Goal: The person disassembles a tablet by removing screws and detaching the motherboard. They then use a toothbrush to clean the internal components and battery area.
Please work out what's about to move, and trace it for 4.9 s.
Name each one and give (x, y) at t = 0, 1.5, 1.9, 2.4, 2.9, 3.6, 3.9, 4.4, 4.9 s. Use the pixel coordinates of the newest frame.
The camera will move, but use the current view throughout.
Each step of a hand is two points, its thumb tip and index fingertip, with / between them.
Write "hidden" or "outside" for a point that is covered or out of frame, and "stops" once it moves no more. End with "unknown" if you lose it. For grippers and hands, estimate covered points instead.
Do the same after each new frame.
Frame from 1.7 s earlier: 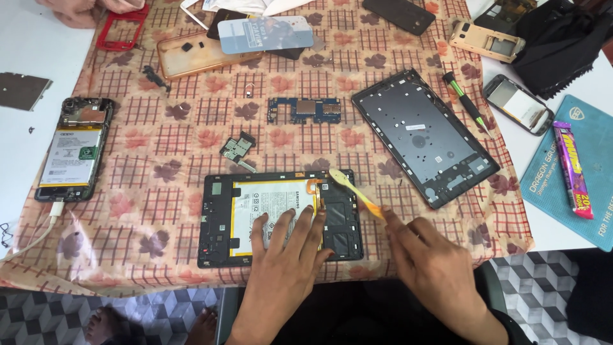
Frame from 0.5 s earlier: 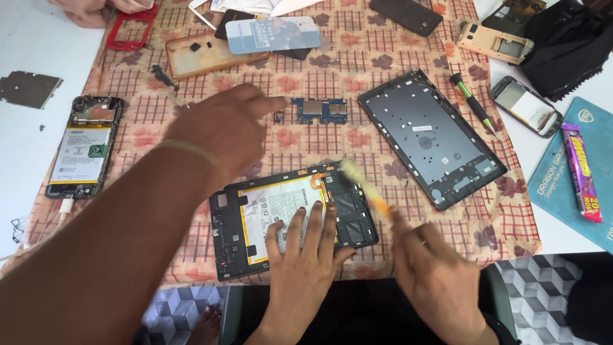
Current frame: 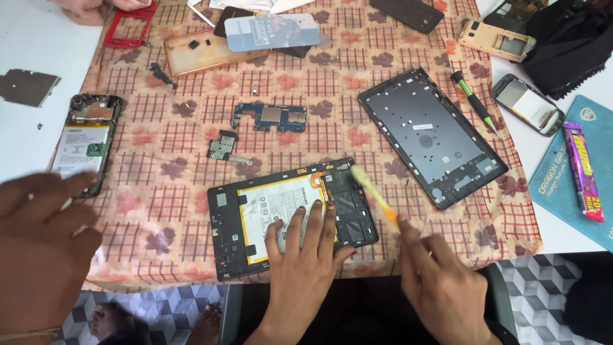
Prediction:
yellow and orange toothbrush: (388, 211) (403, 247) (407, 248) (413, 227) (432, 228) (428, 240) (406, 222) (391, 206) (385, 196)
right hand: (402, 250)/(400, 225) (448, 272)/(423, 247) (442, 259)/(419, 244) (453, 244)/(435, 228) (473, 248)/(450, 232) (470, 256)/(449, 239) (439, 238)/(426, 224) (422, 228)/(408, 206) (406, 225)/(400, 199)

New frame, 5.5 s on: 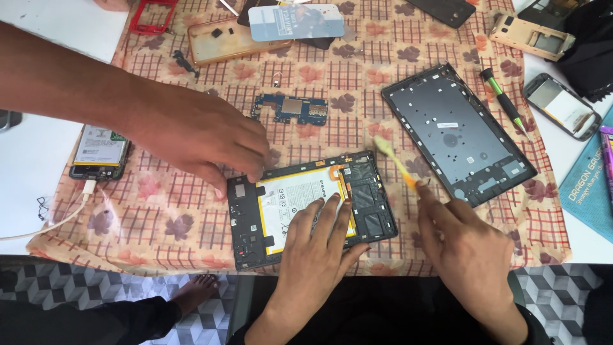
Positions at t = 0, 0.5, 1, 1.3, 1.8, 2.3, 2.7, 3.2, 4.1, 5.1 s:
yellow and orange toothbrush: (409, 180) (381, 194) (391, 186) (403, 180) (410, 209) (405, 201) (435, 252) (442, 256) (424, 228) (420, 198)
left hand: (367, 247)/(344, 203) (366, 248)/(344, 203) (366, 246)/(344, 203) (366, 247)/(345, 203) (368, 247)/(345, 202) (367, 248)/(345, 203) (367, 248)/(345, 204) (368, 250)/(345, 204) (366, 252)/(345, 206) (312, 131)/(296, 96)
right hand: (420, 215)/(418, 188) (402, 227)/(399, 201) (409, 218)/(404, 195) (417, 213)/(415, 190) (428, 239)/(423, 213) (421, 234)/(417, 207) (471, 297)/(460, 264) (484, 300)/(469, 267) (450, 258)/(442, 232) (437, 221)/(436, 198)

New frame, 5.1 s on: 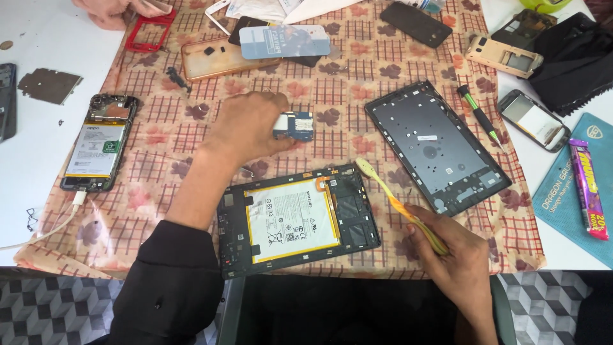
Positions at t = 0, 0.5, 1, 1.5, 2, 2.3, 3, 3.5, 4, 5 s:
yellow and orange toothbrush: (398, 206) (413, 201) (409, 260) (390, 254) (394, 254) (406, 247) (388, 255) (380, 258) (387, 268) (383, 254)
blue motherboard: (285, 125) (309, 195) (343, 224) (344, 226) (347, 223) stops
left hand: (296, 143)/(280, 110) (301, 203)/(306, 179) (346, 242)/(345, 202) (351, 246)/(345, 204) (350, 244)/(341, 204) (350, 247)/(340, 206) (352, 248)/(342, 194) stops
right hand: (414, 227)/(413, 206) (425, 225)/(428, 203) (427, 278)/(430, 272) (399, 275)/(406, 259) (413, 284)/(413, 261) (418, 278)/(420, 255) (404, 281)/(406, 263) (403, 281)/(404, 262) (407, 290)/(405, 268) (408, 277)/(405, 255)

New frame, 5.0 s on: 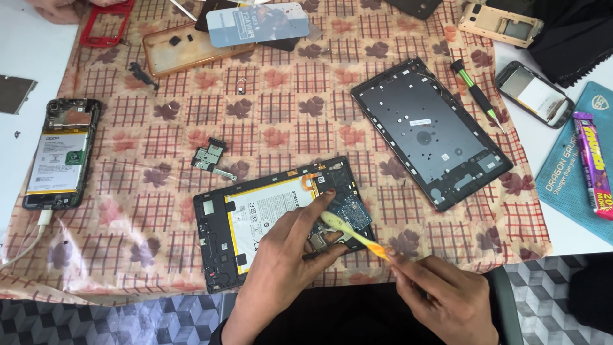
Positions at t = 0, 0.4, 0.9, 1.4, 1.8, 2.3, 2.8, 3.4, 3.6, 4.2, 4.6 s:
yellow and orange toothbrush: (376, 249) (384, 249) (380, 258) (403, 243) (401, 245) (401, 265) (416, 270) (391, 259) (379, 258) (398, 245) (382, 260)
right hand: (403, 272)/(399, 250) (404, 270)/(406, 251) (409, 269)/(407, 254) (420, 267)/(421, 245) (424, 269)/(425, 247) (430, 278)/(430, 259) (439, 283)/(441, 264) (415, 286)/(412, 265) (403, 281)/(400, 262) (410, 270)/(409, 248) (409, 273)/(411, 258)

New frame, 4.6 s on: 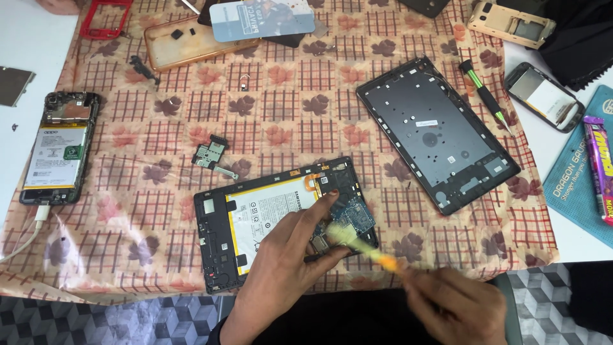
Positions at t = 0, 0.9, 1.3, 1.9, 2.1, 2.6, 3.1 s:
yellow and orange toothbrush: (386, 262) (387, 260) (385, 261) (395, 248) (387, 250) (394, 251) (417, 263)
right hand: (413, 276)/(416, 260) (414, 275)/(414, 259) (412, 277)/(412, 257) (413, 274)/(412, 254) (412, 271)/(411, 251) (419, 270)/(420, 251) (437, 286)/(437, 262)

